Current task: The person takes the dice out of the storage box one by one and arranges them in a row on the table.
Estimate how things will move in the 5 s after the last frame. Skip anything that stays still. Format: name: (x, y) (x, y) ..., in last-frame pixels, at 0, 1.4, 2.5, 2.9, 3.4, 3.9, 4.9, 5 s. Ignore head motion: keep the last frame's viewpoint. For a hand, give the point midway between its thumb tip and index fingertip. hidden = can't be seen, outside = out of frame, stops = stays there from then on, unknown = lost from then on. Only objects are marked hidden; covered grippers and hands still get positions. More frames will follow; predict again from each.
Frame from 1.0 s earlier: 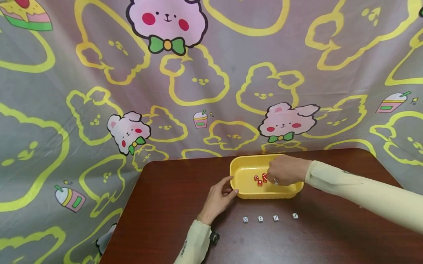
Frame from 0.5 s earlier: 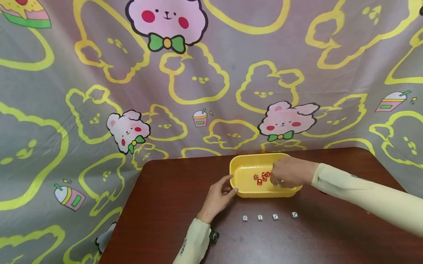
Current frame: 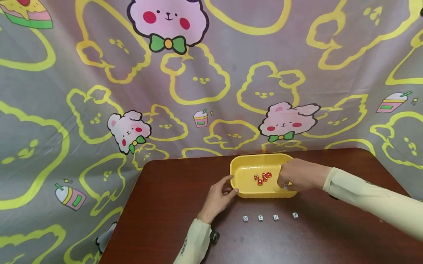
white die: (288, 186) (302, 197) (312, 206) (314, 209) stops
right hand: (286, 190) (303, 201) (315, 206) (317, 209) (317, 211) stops

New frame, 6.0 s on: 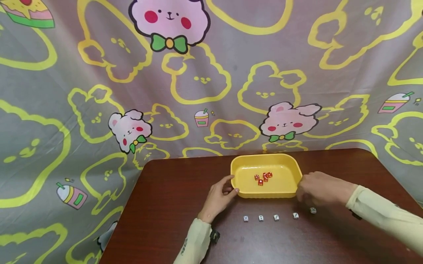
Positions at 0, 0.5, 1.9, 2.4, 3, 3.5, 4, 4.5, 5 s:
right hand: (308, 202) (303, 196) (277, 177) (271, 172) (262, 171) (256, 171) (253, 172) (254, 175) (254, 178)

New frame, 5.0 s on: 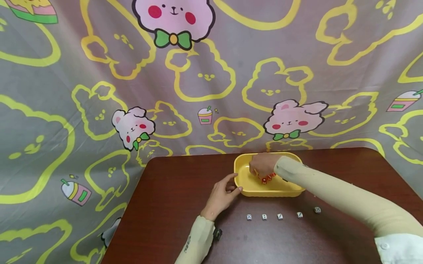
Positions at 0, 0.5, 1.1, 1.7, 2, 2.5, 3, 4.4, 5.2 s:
red die: (260, 177) hidden hidden (258, 171) (258, 172) (258, 174) (257, 184) (251, 210) (249, 227)
right hand: (258, 177) (260, 178) (261, 178) (260, 175) (259, 176) (259, 178) (258, 188) (252, 213) (251, 230)

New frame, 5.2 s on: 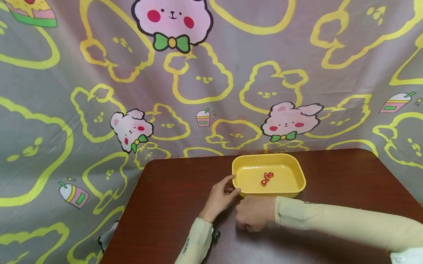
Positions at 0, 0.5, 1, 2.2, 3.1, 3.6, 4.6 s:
right hand: (249, 230) (251, 234) (250, 236) (248, 237) (249, 218) (250, 209) (255, 190)

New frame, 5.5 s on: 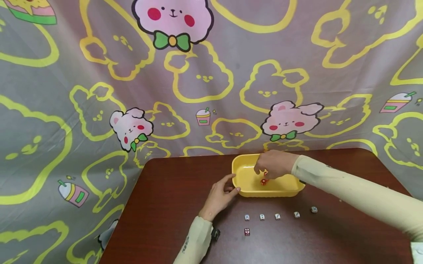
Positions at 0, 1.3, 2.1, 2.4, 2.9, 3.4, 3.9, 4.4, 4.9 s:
right hand: (262, 178) (269, 174) (274, 173) (273, 174) (272, 173) (271, 172) (270, 173) (270, 176) (267, 183)

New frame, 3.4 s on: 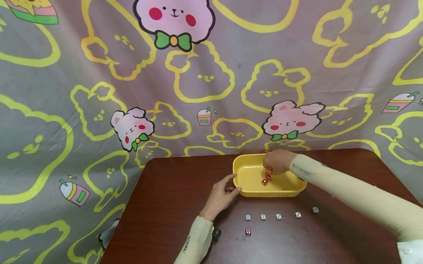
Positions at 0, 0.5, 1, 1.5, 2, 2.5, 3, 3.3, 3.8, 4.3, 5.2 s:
red die: (271, 172) (271, 171) (270, 173) (269, 179) (268, 188) (265, 199) (265, 209) (265, 215) (267, 227) (268, 232) (267, 231)
right hand: (272, 172) (271, 173) (271, 176) (268, 183) (267, 191) (264, 201) (266, 210) (266, 216) (268, 228) (269, 234) (268, 234)

